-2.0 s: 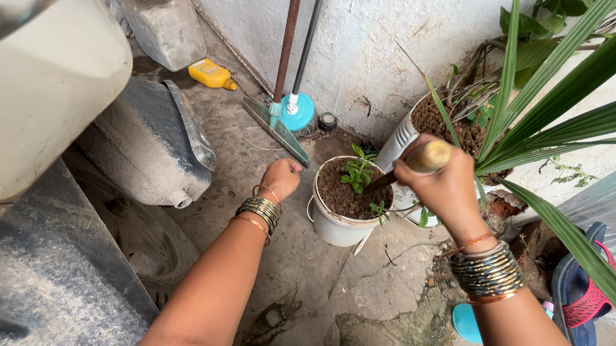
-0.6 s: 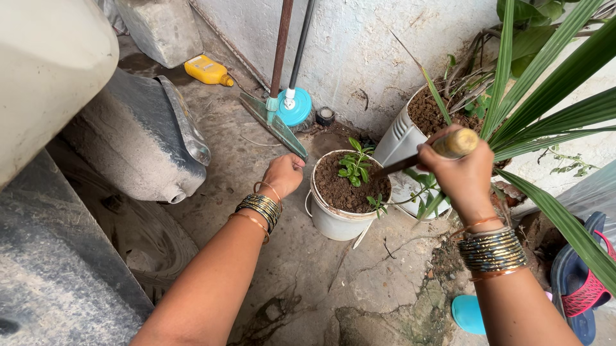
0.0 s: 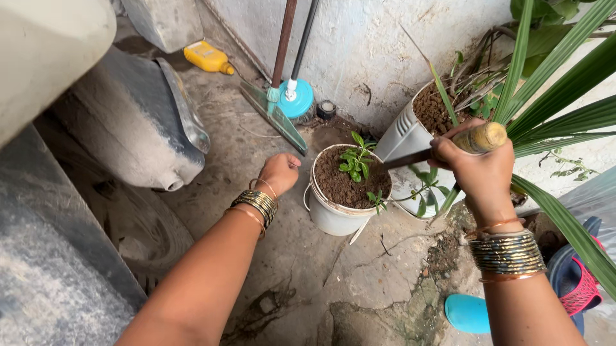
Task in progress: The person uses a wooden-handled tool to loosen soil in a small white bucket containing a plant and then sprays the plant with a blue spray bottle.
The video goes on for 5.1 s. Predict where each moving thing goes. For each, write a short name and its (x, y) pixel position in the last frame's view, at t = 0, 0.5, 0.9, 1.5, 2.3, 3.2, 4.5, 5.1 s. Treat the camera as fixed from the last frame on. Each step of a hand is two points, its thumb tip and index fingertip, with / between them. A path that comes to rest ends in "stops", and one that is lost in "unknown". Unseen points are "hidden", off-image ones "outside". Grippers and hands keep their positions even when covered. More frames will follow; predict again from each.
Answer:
wooden-handled metal digging tool: (435, 152) (427, 149) (426, 156) (418, 147) (419, 164) (425, 166) (420, 161) (427, 159)
left hand: (293, 168)/(297, 165) (293, 160)/(297, 155) (296, 135)/(297, 131) (291, 162)/(296, 158) (293, 158)/(298, 155) (292, 155)/(298, 153) (293, 159)/(300, 158) (292, 159)/(298, 159)
right hand: (436, 143)/(444, 141) (429, 142)/(437, 140) (428, 147)/(437, 146) (420, 142)/(428, 139) (418, 156)/(427, 149) (424, 158)/(432, 155) (421, 155)/(429, 151) (426, 151)/(435, 147)

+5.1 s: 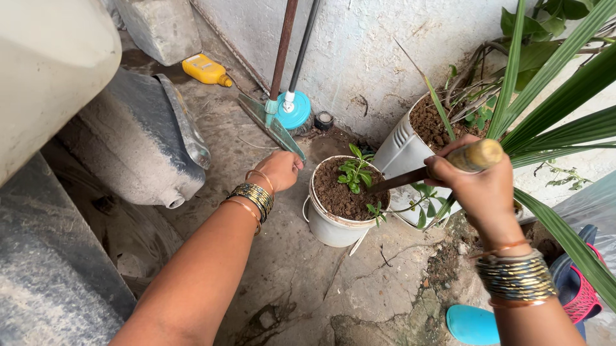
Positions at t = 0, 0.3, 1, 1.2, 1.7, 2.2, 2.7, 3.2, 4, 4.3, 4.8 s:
wooden-handled metal digging tool: (430, 171) (421, 176) (429, 169) (428, 173) (415, 177) (411, 179) (410, 175) (399, 177) (425, 176) (430, 172) (424, 176)
right hand: (429, 163)/(437, 159) (422, 165)/(429, 163) (429, 161)/(437, 157) (429, 164)/(435, 160) (413, 166)/(423, 163) (407, 169)/(417, 167) (406, 168)/(415, 167) (398, 169)/(407, 163) (432, 164)/(436, 161) (430, 163)/(436, 159) (424, 166)/(432, 162)

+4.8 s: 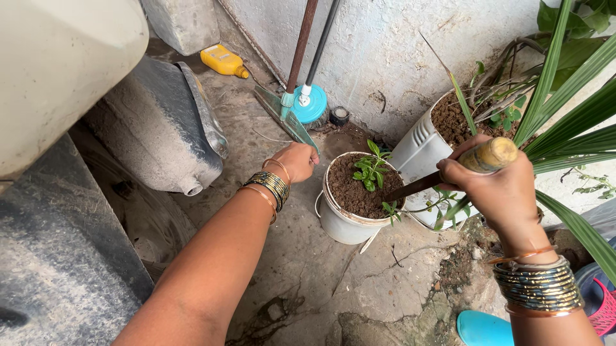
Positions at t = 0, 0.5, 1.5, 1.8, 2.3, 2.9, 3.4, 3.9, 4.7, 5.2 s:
wooden-handled metal digging tool: (444, 176) (437, 177) (404, 171) (406, 167) (400, 172) (396, 170) (394, 169) (390, 164) (389, 153) (393, 155)
right hand: (445, 165)/(453, 161) (436, 166)/(445, 162) (400, 163)/(409, 161) (403, 163)/(411, 159) (395, 167)/(402, 164) (389, 170)/(395, 164) (388, 167)/(394, 164) (383, 162)/(390, 158) (388, 147)/(395, 148) (395, 146)/(403, 149)

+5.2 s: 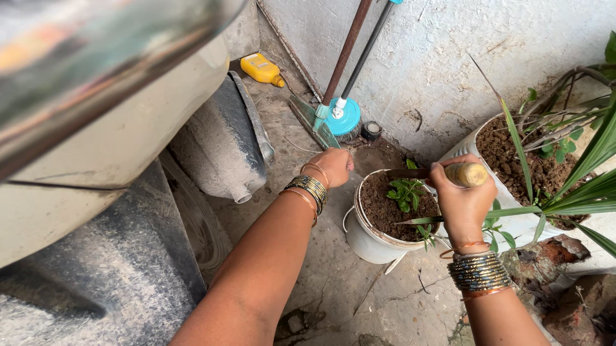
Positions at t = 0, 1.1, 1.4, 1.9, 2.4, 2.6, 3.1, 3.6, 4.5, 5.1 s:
wooden-handled metal digging tool: (432, 174) (397, 189) (436, 180) (406, 195) (434, 188) (416, 192) (438, 189) (440, 188) (422, 202) (446, 206)
left hand: (341, 171)/(349, 169) (338, 170)/(345, 167) (337, 168)/(346, 165) (335, 168)/(342, 165) (333, 167)/(340, 166) (332, 166)/(339, 165) (332, 167)/(338, 166) (331, 168)/(338, 167) stops
right hand: (435, 165)/(444, 169) (387, 194)/(394, 188) (435, 174)/(441, 172) (402, 195)/(407, 191) (435, 184)/(440, 179) (413, 190)/(418, 186) (440, 185)/(444, 180) (440, 186)/(446, 181) (413, 205)/(420, 201) (446, 201)/(452, 198)

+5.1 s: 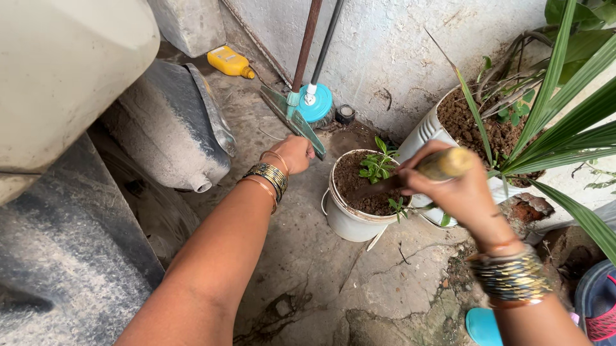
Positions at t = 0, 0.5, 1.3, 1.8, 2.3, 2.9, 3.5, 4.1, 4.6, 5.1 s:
wooden-handled metal digging tool: (406, 178) (397, 176) (415, 170) (410, 163) (417, 170) (429, 170) (427, 173) (422, 174) (417, 169) (411, 173)
left hand: (304, 158)/(309, 157) (301, 160)/(308, 158) (310, 168)/(317, 167) (310, 162)/(317, 163) (316, 164)/(323, 164) stops
right hand: (406, 173)/(410, 169) (395, 172)/(400, 166) (408, 167)/(415, 164) (403, 159)/(411, 154) (414, 167)/(422, 162) (424, 166)/(432, 161) (421, 170)/(429, 163) (420, 169)/(428, 162) (413, 166)/(420, 162) (407, 167)/(413, 162)

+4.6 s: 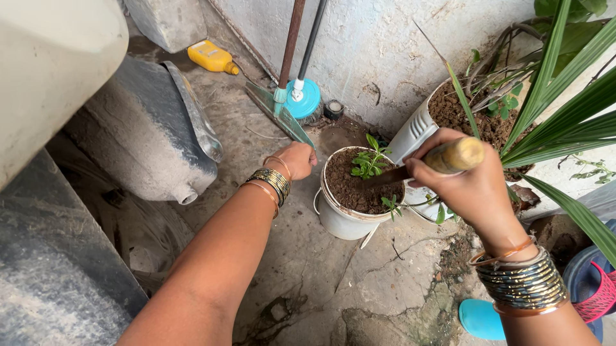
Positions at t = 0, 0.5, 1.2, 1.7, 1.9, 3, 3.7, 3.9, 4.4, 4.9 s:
wooden-handled metal digging tool: (414, 170) (408, 174) (448, 150) (450, 146) (453, 146) (441, 155) (434, 143) (426, 145) (456, 188) (450, 150)
small white bucket with plant: (359, 193) (359, 193) (359, 193) (358, 193) (358, 193) (324, 186) (307, 179) (305, 179) (329, 193) (345, 183)
left hand: (305, 166)/(313, 165) (307, 164)/(314, 163) (346, 201)/(331, 212) (363, 210)/(362, 222) (360, 212)/(359, 223) (282, 170)/(280, 181) (254, 145)/(264, 161) (264, 137)/(274, 154) (285, 141)/(302, 157) (284, 116)/(287, 115)
right hand: (409, 168)/(416, 163) (403, 168)/(410, 162) (445, 141)/(454, 141) (448, 137)/(456, 137) (451, 137)/(459, 137) (437, 144)/(447, 144) (439, 136)/(445, 134) (434, 139)/(439, 136) (463, 192)/(455, 183) (454, 139)/(462, 135)

